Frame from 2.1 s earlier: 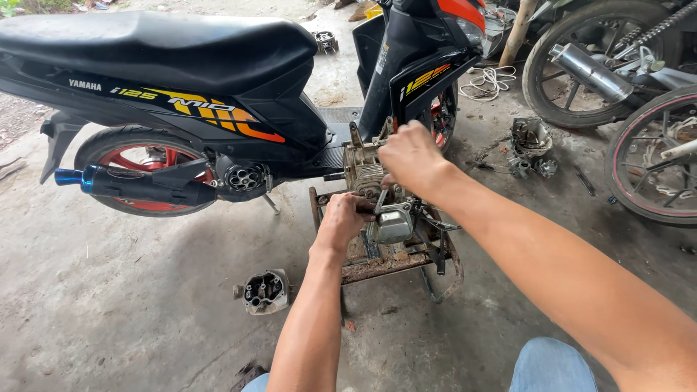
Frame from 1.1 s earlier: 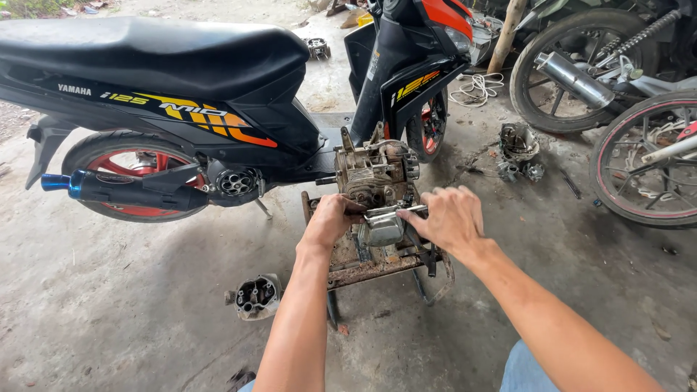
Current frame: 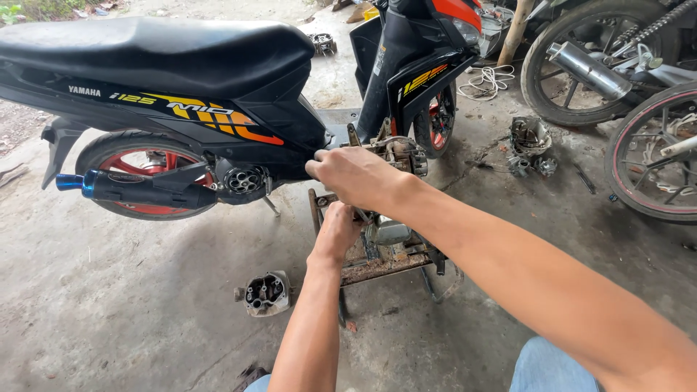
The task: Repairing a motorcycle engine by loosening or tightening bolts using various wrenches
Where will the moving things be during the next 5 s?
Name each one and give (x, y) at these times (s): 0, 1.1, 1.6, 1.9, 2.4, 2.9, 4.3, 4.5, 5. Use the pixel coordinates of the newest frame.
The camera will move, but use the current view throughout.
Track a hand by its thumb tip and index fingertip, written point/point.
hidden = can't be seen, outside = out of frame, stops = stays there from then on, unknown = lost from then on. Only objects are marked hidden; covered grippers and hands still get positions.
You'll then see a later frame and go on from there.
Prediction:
silver offset ring wrench: hidden (371, 208) (384, 203) (394, 207) (396, 213) (394, 217) hidden hidden hidden
right hand: (333, 178)/(322, 171) (375, 173)/(387, 176) (386, 197)/(406, 189) (388, 207)/(406, 197) (390, 213)/(410, 215) (390, 217)/(409, 224) (365, 180)/(379, 181) (348, 183)/(357, 184) (347, 182)/(356, 182)

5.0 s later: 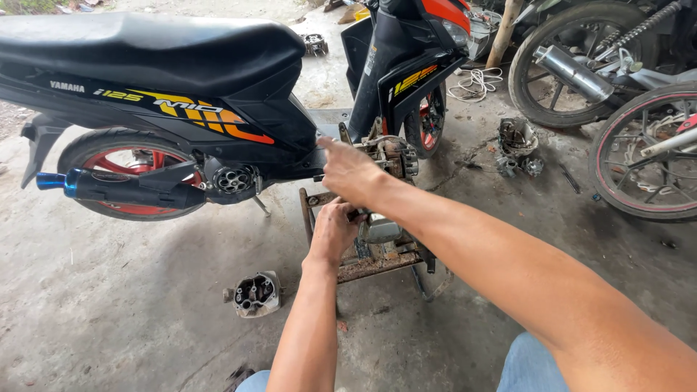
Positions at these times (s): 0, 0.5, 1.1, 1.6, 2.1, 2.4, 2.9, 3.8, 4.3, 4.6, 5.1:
silver offset ring wrench: hidden hidden hidden (369, 204) (374, 197) (378, 194) (384, 197) (389, 203) (390, 202) (390, 205) (364, 202)
right hand: (343, 174)/(352, 174) (359, 171)/(362, 173) (374, 175)/(378, 171) (372, 194)/(377, 169) (375, 198)/(385, 173) (377, 199)/(387, 173) (382, 201)/(395, 182) (384, 204)/(402, 192) (383, 209)/(404, 194) (383, 212)/(403, 197) (365, 197)/(379, 174)

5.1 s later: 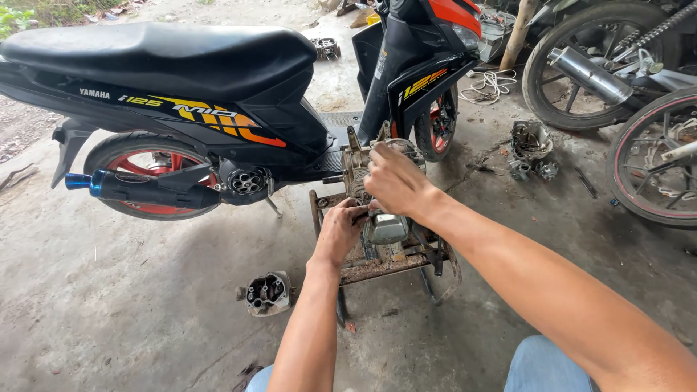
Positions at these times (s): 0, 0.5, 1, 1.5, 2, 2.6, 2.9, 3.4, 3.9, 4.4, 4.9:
silver offset ring wrench: (371, 203) (378, 196) (376, 193) (374, 190) hidden hidden hidden (382, 186) (385, 186) (388, 185) (391, 187)
left hand: (370, 217)/(374, 207) (368, 215)/(371, 209) (367, 214)/(370, 206) (391, 209)/(377, 198) (392, 202)/(376, 208) (396, 192)/(391, 204) (377, 188)/(388, 204) (366, 187)/(384, 206) (368, 185)/(385, 207) stops
right hand: (372, 197)/(386, 175) (380, 200)/(400, 166) (376, 197)/(397, 172) (376, 195)/(397, 174) (380, 198)/(398, 177) (387, 177)/(392, 168) (387, 181)/(394, 169) (384, 189)/(399, 174) (384, 193)/(399, 176) (387, 193)/(403, 177) (390, 193)/(408, 178)

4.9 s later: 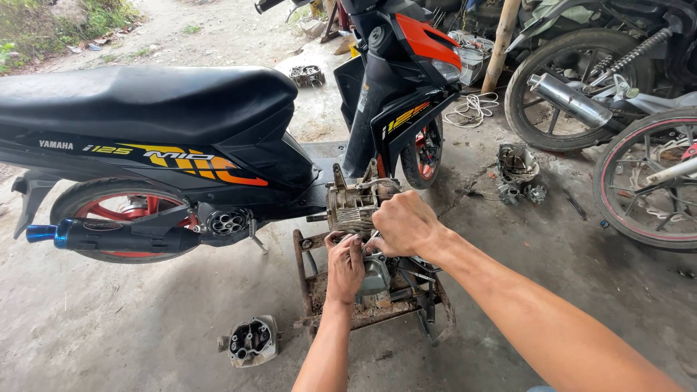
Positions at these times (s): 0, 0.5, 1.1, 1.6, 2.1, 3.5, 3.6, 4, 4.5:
left hand: (354, 236)/(367, 258) (356, 235)/(363, 258) (354, 235)/(364, 257) (344, 235)/(360, 258) (337, 235)/(367, 251) (335, 236)/(365, 253) (334, 236)/(364, 252) (337, 239)/(366, 255) (340, 240)/(366, 256)
right hand: (373, 246)/(392, 227) (376, 245)/(396, 230) (367, 248)/(388, 230) (362, 248)/(374, 233) (353, 226)/(357, 217) (350, 214)/(357, 220) (349, 215)/(355, 219) (356, 232)/(360, 225) (357, 240)/(365, 228)

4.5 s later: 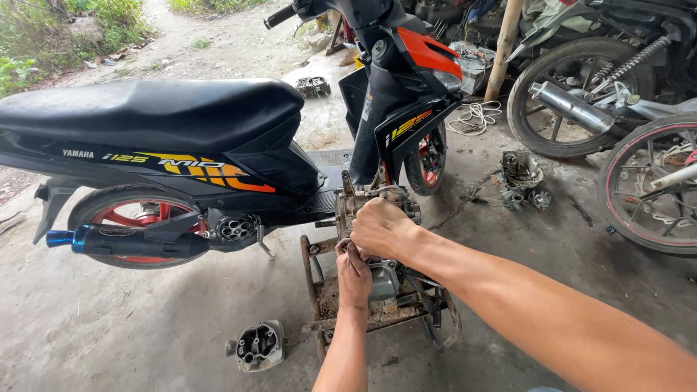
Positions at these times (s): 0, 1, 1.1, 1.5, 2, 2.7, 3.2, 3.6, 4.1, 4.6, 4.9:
left hand: (350, 247)/(376, 263) (347, 239)/(366, 265) (351, 239)/(364, 264) (353, 238)/(368, 260) (361, 239)/(372, 261) (362, 241)/(371, 263) (365, 242)/(372, 264) (363, 242)/(372, 266) (362, 241)/(372, 266) (360, 240)/(371, 266) (368, 239)/(373, 265)
right hand: (366, 247)/(374, 235) (367, 244)/(373, 235) (372, 253)/(383, 237) (376, 258)/(397, 243) (375, 253)/(397, 234) (386, 251)/(409, 247) (391, 255)/(411, 240) (390, 256)/(413, 242) (393, 255)/(414, 244) (391, 256)/(412, 242) (385, 256)/(407, 240)

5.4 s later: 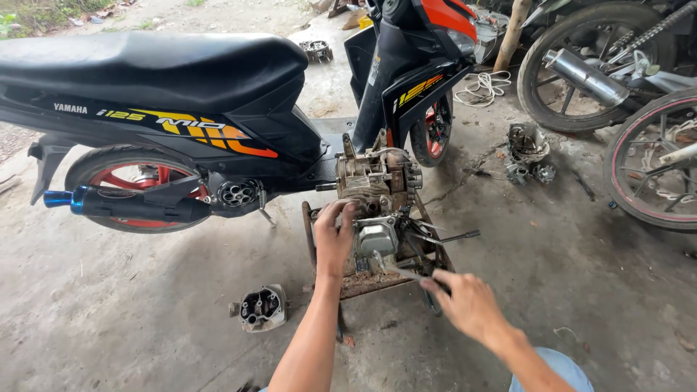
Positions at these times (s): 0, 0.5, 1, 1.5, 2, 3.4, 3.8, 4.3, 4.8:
silver offset ring wrench: (408, 274) (381, 275) (383, 275) (382, 273) (369, 285) (388, 269) (386, 262) (383, 269) (378, 277)
left hand: (355, 208)/(358, 203) (357, 273)/(348, 262) (356, 263)/(353, 253) (363, 257)/(361, 255) (357, 258)/(358, 254) (366, 264)/(358, 256) (361, 262)/(356, 257) stops
right hand: (422, 281)/(431, 287) (400, 288)/(402, 295) (403, 277)/(414, 284) (401, 279)/(406, 296) (371, 299)/(369, 317) (406, 273)/(422, 280) (404, 261)/(423, 258) (399, 274)/(414, 277) (389, 284)/(394, 298)

